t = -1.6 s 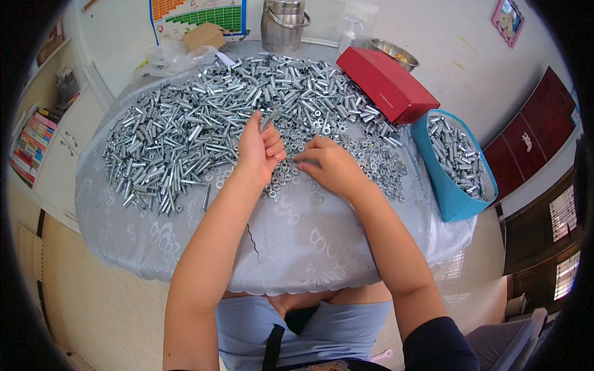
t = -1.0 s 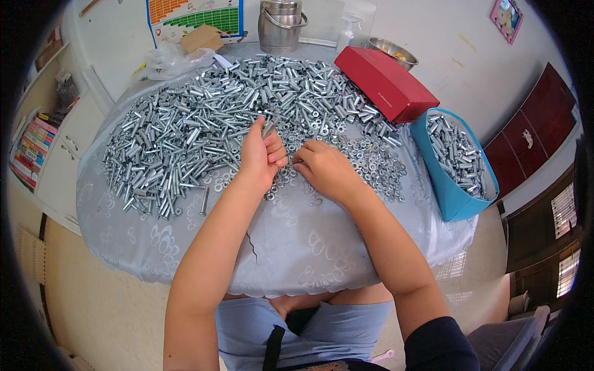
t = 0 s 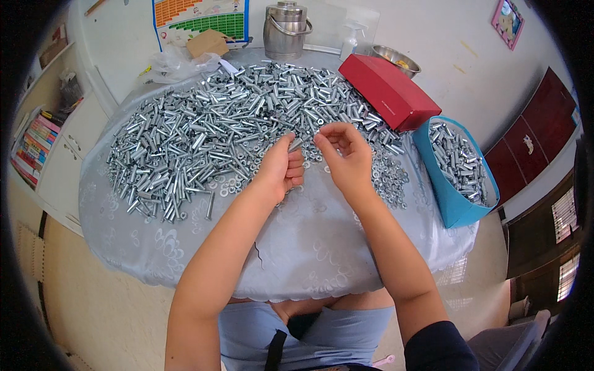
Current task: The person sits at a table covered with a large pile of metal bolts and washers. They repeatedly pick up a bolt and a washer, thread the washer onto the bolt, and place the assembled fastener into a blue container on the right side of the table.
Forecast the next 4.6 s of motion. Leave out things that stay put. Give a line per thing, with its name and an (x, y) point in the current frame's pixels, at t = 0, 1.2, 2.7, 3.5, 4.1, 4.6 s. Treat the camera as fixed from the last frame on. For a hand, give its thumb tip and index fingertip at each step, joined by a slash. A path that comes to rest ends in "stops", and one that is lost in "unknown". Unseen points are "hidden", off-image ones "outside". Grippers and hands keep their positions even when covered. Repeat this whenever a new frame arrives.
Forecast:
small silver nut: (317, 134) (302, 137) (314, 134) (310, 148) (312, 151) (313, 154)
right hand: (319, 138)/(323, 131) (313, 147)/(309, 136) (317, 139)/(319, 132) (313, 147)/(316, 163) (312, 145)/(315, 170) (308, 154)/(313, 171)

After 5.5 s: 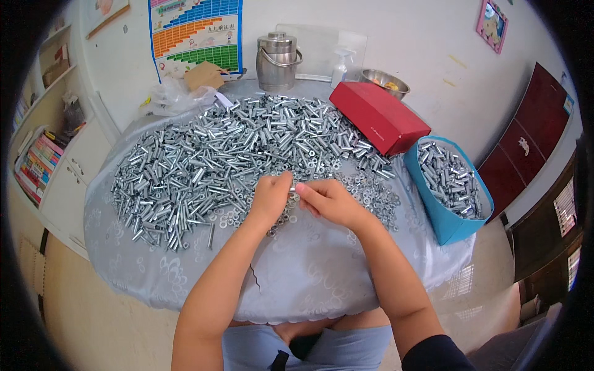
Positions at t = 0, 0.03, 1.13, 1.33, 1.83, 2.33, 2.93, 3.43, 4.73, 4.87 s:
silver sleeved bolt: (293, 188) (296, 190) (305, 170) (409, 127) hidden hidden hidden hidden hidden hidden
left hand: (288, 174)/(285, 198) (288, 174)/(286, 198) (281, 160)/(283, 196) (284, 159)/(288, 193) (235, 145)/(253, 165) (223, 155)/(221, 146) (252, 164)/(249, 148) (252, 162)/(250, 156) (301, 177)/(302, 184) (300, 177)/(301, 183)
right hand: (298, 187)/(306, 208) (298, 187)/(307, 209) (323, 162)/(323, 183) (421, 141)/(405, 141) (370, 141)/(361, 147) (313, 175)/(315, 162) (272, 151)/(266, 132) (276, 154)/(272, 147) (321, 165)/(314, 160) (320, 165)/(314, 160)

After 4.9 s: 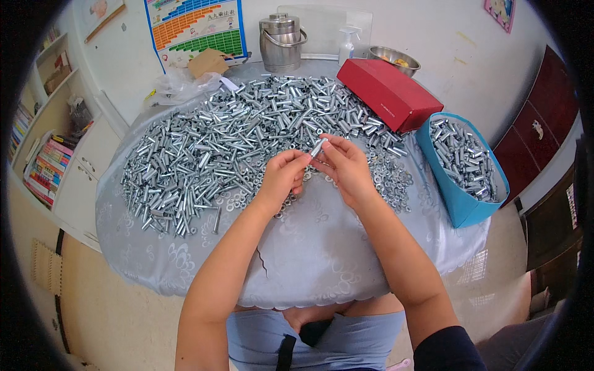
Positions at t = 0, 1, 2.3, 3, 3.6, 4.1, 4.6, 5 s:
silver sleeved bolt: (316, 149) (298, 163) (278, 153) (289, 159) (296, 163) (294, 162) (293, 158) (280, 153)
left hand: (305, 156)/(307, 162) (283, 135)/(299, 153) (278, 141)/(282, 153) (290, 149)/(290, 159) (299, 154)/(298, 163) (299, 151)/(295, 162) (294, 147)/(295, 159) (282, 143)/(288, 153)
right hand: (326, 143)/(320, 139) (300, 165)/(301, 157) (307, 190)/(309, 175) (305, 168)/(308, 164) (309, 161)/(311, 159) (306, 164)/(308, 158) (306, 162)/(306, 156) (307, 187)/(305, 179)

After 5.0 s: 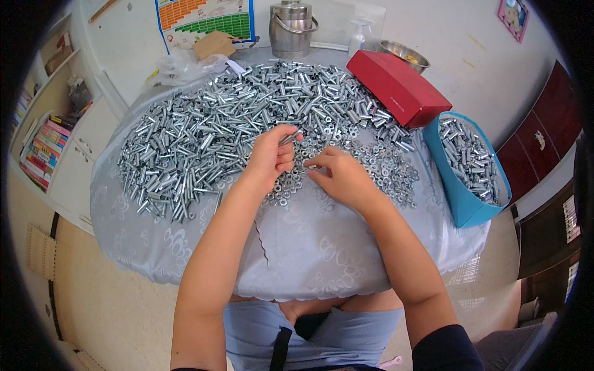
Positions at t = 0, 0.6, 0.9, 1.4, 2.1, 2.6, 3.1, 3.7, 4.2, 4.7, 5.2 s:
silver sleeved bolt: (289, 138) (296, 143) (300, 144) (306, 150) (305, 149) (302, 139) (272, 131) (281, 133) (292, 137) (306, 147) (308, 149)
small silver washer: hidden hidden (324, 137) (315, 143) (313, 143) (316, 136) hidden hidden hidden hidden hidden
left hand: (291, 128)/(296, 139) (298, 133)/(302, 144) (304, 136)/(306, 146) (310, 141)/(308, 150) (311, 137)/(310, 148) (302, 129)/(305, 139) (271, 121)/(280, 131) (281, 125)/(287, 135) (291, 130)/(296, 141) (306, 138)/(301, 148) (310, 139)/(309, 148)
right hand: (314, 175)/(312, 167) (312, 176)/(313, 171) (324, 144)/(325, 139) (322, 147)/(319, 143) (317, 147)/(315, 141) (322, 142)/(318, 135) (301, 184)/(297, 173) (303, 182)/(300, 176) (314, 149)/(314, 143) (317, 143)/(315, 139) (318, 144)/(319, 150)

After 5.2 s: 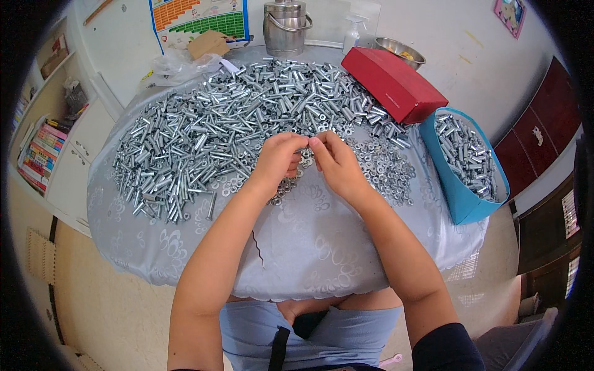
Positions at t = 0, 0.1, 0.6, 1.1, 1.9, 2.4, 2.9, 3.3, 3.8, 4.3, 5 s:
small silver nut: (310, 138) (310, 138) (313, 150) hidden hidden (311, 154) (310, 154) (309, 154) hidden hidden hidden
left hand: (304, 137)/(303, 145) (303, 134)/(304, 145) (299, 127)/(301, 147) (297, 125)/(300, 145) (298, 128)/(299, 148) (299, 129)/(301, 149) (298, 129)/(300, 148) (297, 128)/(298, 148) (303, 130)/(302, 149) stops
right hand: (313, 142)/(313, 148) (314, 141)/(314, 152) (305, 149)/(313, 165) (309, 146)/(313, 163) (305, 155)/(312, 177) (303, 150)/(307, 159) (303, 154)/(307, 168) (305, 150)/(308, 170) (306, 152)/(311, 174) (302, 156)/(308, 172) (304, 151)/(313, 179)

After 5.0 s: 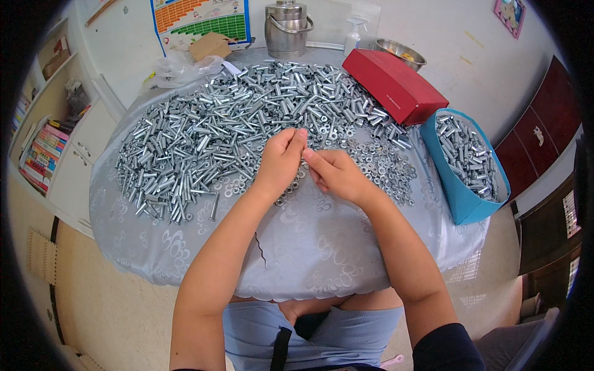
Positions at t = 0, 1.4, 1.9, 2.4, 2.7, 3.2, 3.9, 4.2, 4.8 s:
thin silver bolt: hidden hidden hidden hidden hidden hidden (289, 128) (302, 138) (303, 138)
left hand: (305, 130)/(302, 150) (304, 134)/(297, 140) (270, 119)/(264, 121) (249, 126)/(245, 117) (251, 139)/(252, 125) (251, 138)/(254, 133) (286, 128)/(283, 126) (299, 134)/(297, 134) (295, 131)/(293, 133)
right hand: (307, 153)/(315, 180) (436, 108)/(417, 102) (337, 135)/(338, 124) (320, 159)/(325, 137) (316, 161)/(321, 138) (293, 180)/(287, 166) (291, 157)/(301, 127) (304, 149)/(306, 136) (317, 137)/(317, 132)

